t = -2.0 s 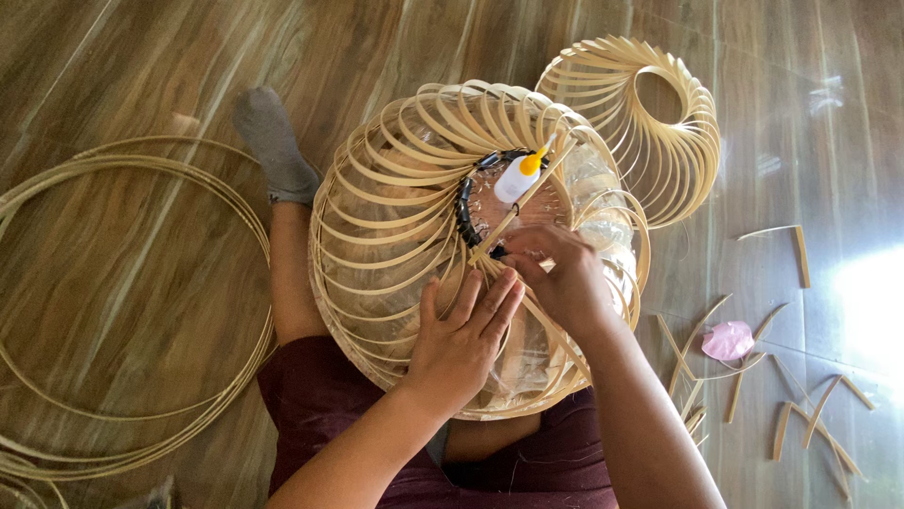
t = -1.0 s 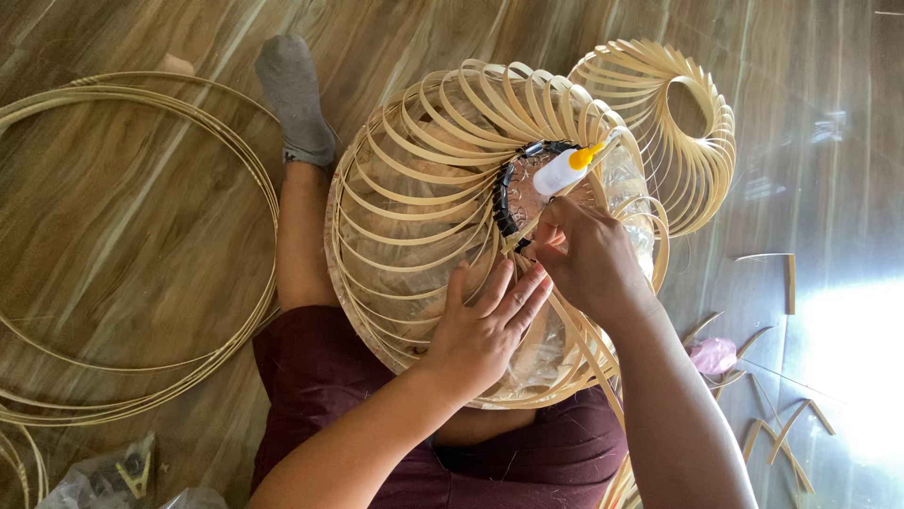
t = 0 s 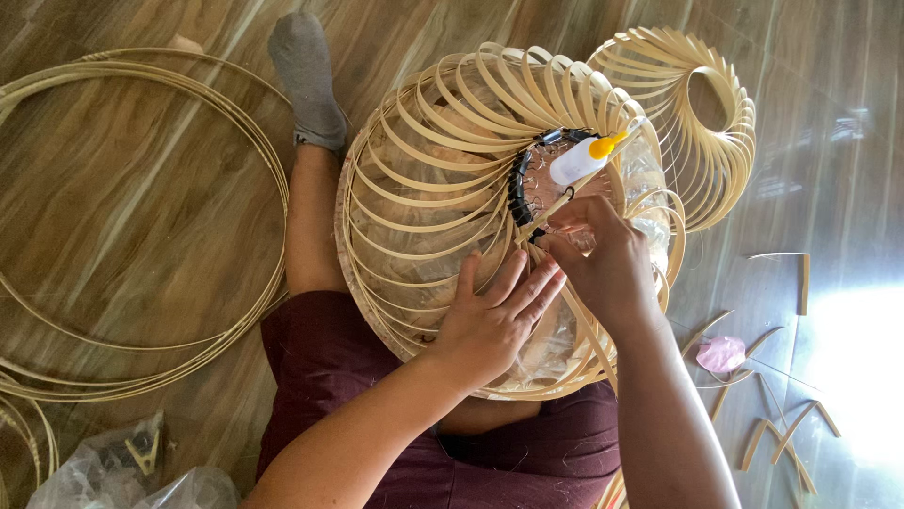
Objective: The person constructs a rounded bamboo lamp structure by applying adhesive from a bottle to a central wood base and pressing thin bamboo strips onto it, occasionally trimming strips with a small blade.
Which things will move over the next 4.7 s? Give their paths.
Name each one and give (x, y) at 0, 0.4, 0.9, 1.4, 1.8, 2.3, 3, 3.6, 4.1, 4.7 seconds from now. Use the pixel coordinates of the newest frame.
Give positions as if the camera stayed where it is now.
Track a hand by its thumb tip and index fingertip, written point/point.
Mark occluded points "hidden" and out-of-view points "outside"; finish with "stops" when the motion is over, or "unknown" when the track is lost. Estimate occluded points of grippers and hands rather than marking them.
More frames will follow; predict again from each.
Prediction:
large bamboo lamp frame on round mold: (506, 223) (516, 226) (537, 250) (518, 248) (550, 254) (553, 250) (514, 225) (490, 229) (519, 227) (519, 227)
thin bamboo strip: hidden hidden (608, 402) (608, 402) (608, 402) (585, 387) (560, 310) hidden hidden hidden
left hand: (527, 324)/(557, 274) (531, 320)/(559, 274) (530, 317)/(562, 281) (540, 316)/(568, 279) (538, 319)/(572, 280) (528, 335)/(561, 291) (389, 367)/(373, 335) (361, 332)/(372, 322) (394, 359)/(408, 352) (402, 371)/(411, 367)
right hand: (551, 239)/(564, 217) (569, 346)/(588, 306) (479, 418)/(487, 398) (527, 393)/(516, 377) (582, 481)/(635, 455) (587, 490)/(603, 451) (456, 393)/(451, 374) (503, 488)/(498, 460) (560, 478)/(564, 466) (680, 501)/(672, 494)

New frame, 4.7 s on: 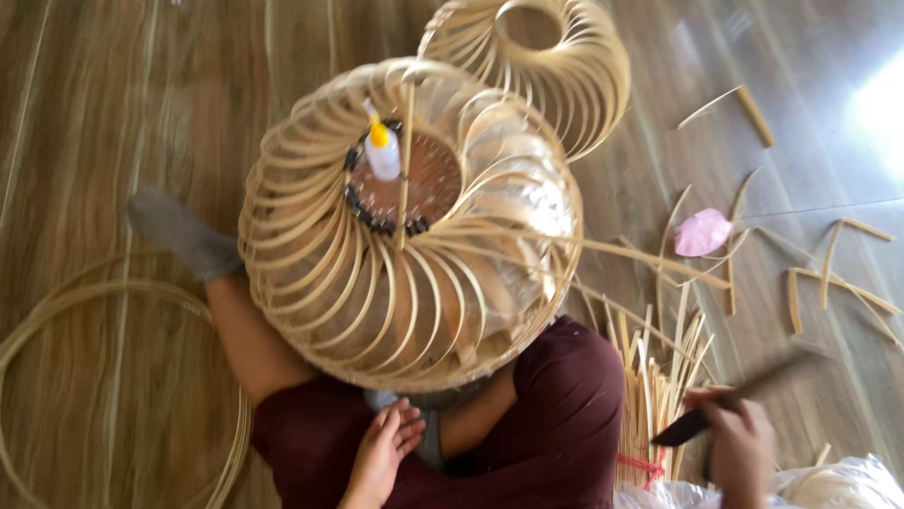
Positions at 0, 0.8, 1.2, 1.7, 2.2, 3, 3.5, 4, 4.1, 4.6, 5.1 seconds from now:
knife with wooden handle: (742, 393) (481, 451) (429, 406) (347, 446) (330, 433) (323, 419) (318, 431) (437, 459) (429, 468) (453, 441) (533, 463)
thin bamboo strip: hidden (515, 287) (515, 287) (515, 287) (463, 301) (453, 300) (465, 310) (471, 293) stops
left hand: (392, 410)/(404, 400) (393, 423)/(402, 414) (366, 417)/(364, 403) (401, 413)/(404, 395) (374, 394)/(372, 375) (357, 372)/(356, 357) (356, 391)/(354, 372) (471, 433)/(472, 408) (473, 433)/(475, 405) (367, 428)/(358, 395) (378, 431)/(357, 384)
right hand: (708, 400)/(702, 395) (419, 425)/(418, 414) (394, 405)/(390, 392) (569, 343)/(586, 302) (444, 427)/(444, 419) (429, 406)/(413, 399) (424, 419)/(413, 396) (424, 424)/(419, 397) (431, 402)/(436, 376) (406, 432)/(414, 415) (479, 471)/(485, 430)

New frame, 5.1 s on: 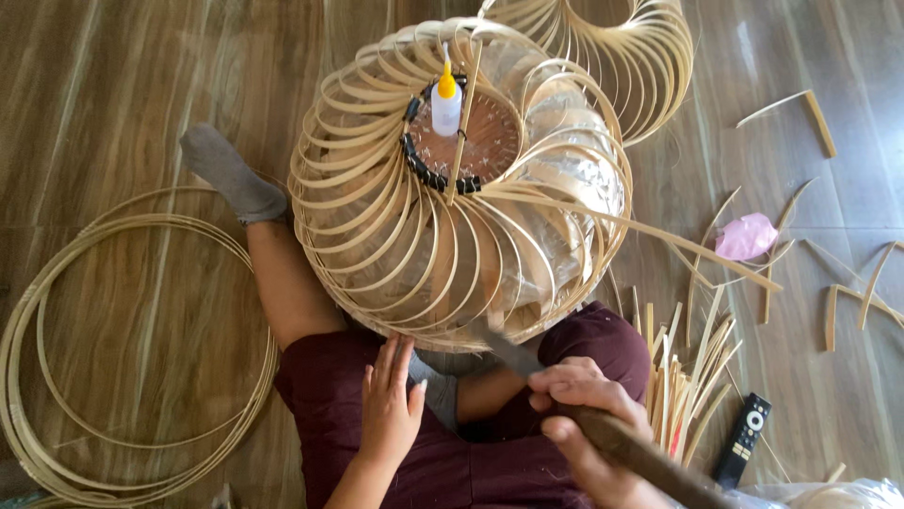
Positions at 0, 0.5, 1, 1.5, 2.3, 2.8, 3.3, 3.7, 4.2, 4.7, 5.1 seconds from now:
large bamboo lamp frame on round mold: (459, 184) (464, 195) stops
knife with wooden handle: (600, 427) (589, 414) (574, 400) (532, 371) (431, 397) (411, 394) (431, 405) (461, 409) (629, 382) (523, 385) (420, 377)
thin bamboo strip: (636, 226) (636, 226) (636, 226) (636, 226) (568, 263) (560, 249) (564, 255) (615, 270) stops
left hand: (423, 385)/(408, 338) (426, 385)/(418, 338) (424, 390)/(417, 343) (438, 381)/(425, 339) (494, 348)/(504, 337) (484, 351)/(486, 335) (523, 364)/(530, 345) (584, 393)/(579, 358) (496, 392)/(502, 375) (491, 382)/(491, 355) (519, 351)/(515, 328)
right hand: (543, 428)/(551, 390) (523, 404)/(527, 377) (502, 385)/(509, 361) (474, 365)/(483, 348) (545, 367)/(543, 348) (507, 340)/(518, 331) (505, 340)/(514, 329) (510, 399)/(526, 350) (627, 370)/(643, 352) (524, 375)/(548, 352) (548, 334)/(554, 318)

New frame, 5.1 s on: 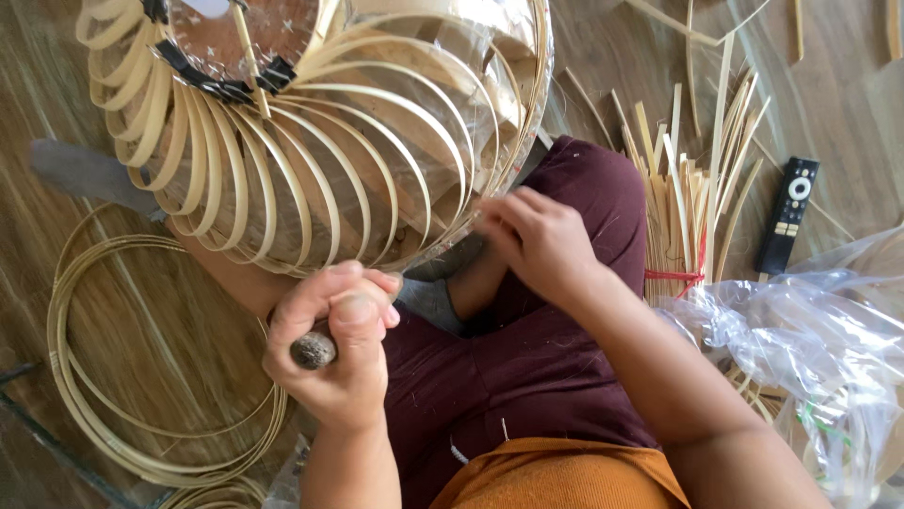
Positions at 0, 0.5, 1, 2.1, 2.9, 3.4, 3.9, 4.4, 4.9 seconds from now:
large bamboo lamp frame on round mold: (318, 96) (318, 96) (318, 96) (317, 65) (335, 64) (352, 65) (363, 45) (376, 81) (363, 64)
knife with wooden handle: (322, 344) (349, 339) (459, 313) (574, 116) (574, 116) (574, 116) (574, 116) (574, 116) hidden
left hand: (370, 303)/(365, 271) (386, 289)/(380, 259) (509, 312)/(498, 260) (427, 282)/(409, 243) (401, 290)/(386, 257) (391, 287)/(371, 259) (379, 289)/(368, 253) (311, 287)/(296, 274) (299, 290)/(296, 273)
right hand: (476, 223)/(476, 202) (458, 214)/(473, 204) (450, 301)/(440, 278) (627, 108)/(638, 94) (435, 271)/(389, 248) (492, 245)/(480, 231) (552, 81)/(532, 79) (511, 303)/(495, 292) (665, 167)/(674, 135)

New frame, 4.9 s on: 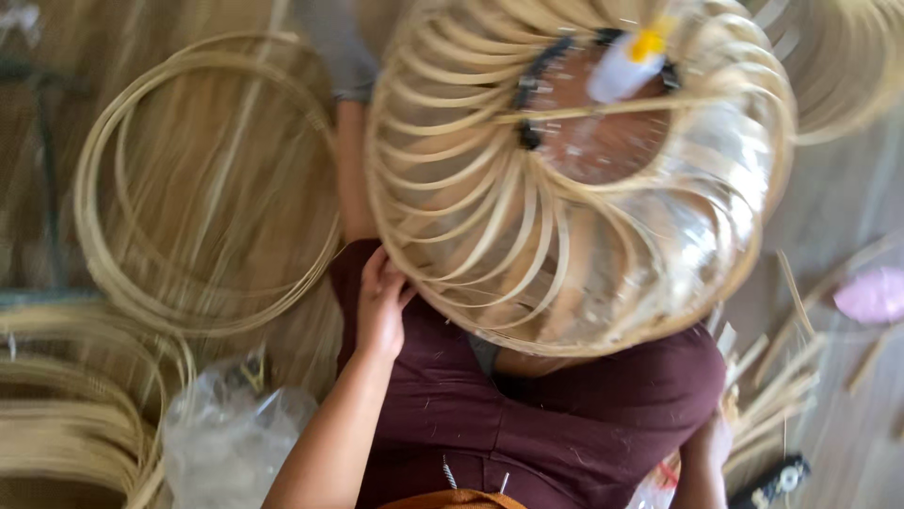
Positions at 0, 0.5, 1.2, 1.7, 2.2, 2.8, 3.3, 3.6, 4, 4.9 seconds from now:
large bamboo lamp frame on round mold: (579, 163) (568, 147) (564, 166) (560, 172) (567, 170) (564, 163) (595, 157) (559, 184) (562, 174) (562, 174)
left hand: (398, 266)/(393, 246) (413, 255)/(398, 232) (441, 247)/(430, 223) (439, 248)/(435, 224) (452, 251)/(439, 225) (454, 258)/(439, 227) (434, 266)/(427, 238) (409, 280)/(410, 257) (382, 277)/(383, 257) (402, 286)/(393, 255)
right hand: (689, 391)/(709, 375) (703, 331)/(720, 318) (462, 322)/(449, 294) (419, 343)/(420, 309) (425, 358)/(427, 317) (436, 356)/(435, 323) (740, 367)/(777, 353) (744, 414)/(745, 425) (737, 427)/(731, 436) (810, 399)/(816, 393)

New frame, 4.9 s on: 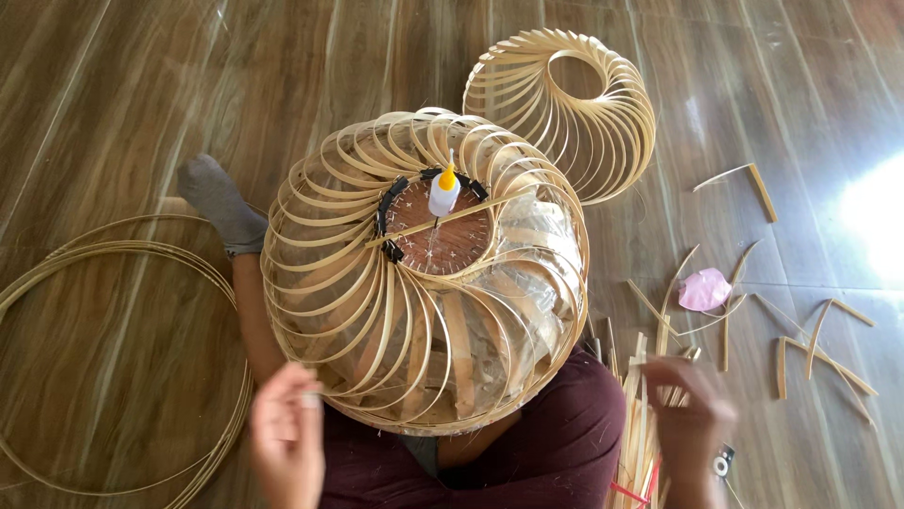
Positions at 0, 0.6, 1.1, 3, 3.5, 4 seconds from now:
thin bamboo strip: (636, 389) (446, 431) (451, 433) hidden hidden hidden
left hand: (313, 396)/(300, 371) (447, 437)/(445, 410) (454, 435)/(450, 423) unknown
right hand: (644, 377)/(643, 371) (456, 456)/(464, 447) (459, 455)/(464, 445) (598, 446)/(592, 437) (571, 411)/(582, 406) (592, 392)/(602, 388)

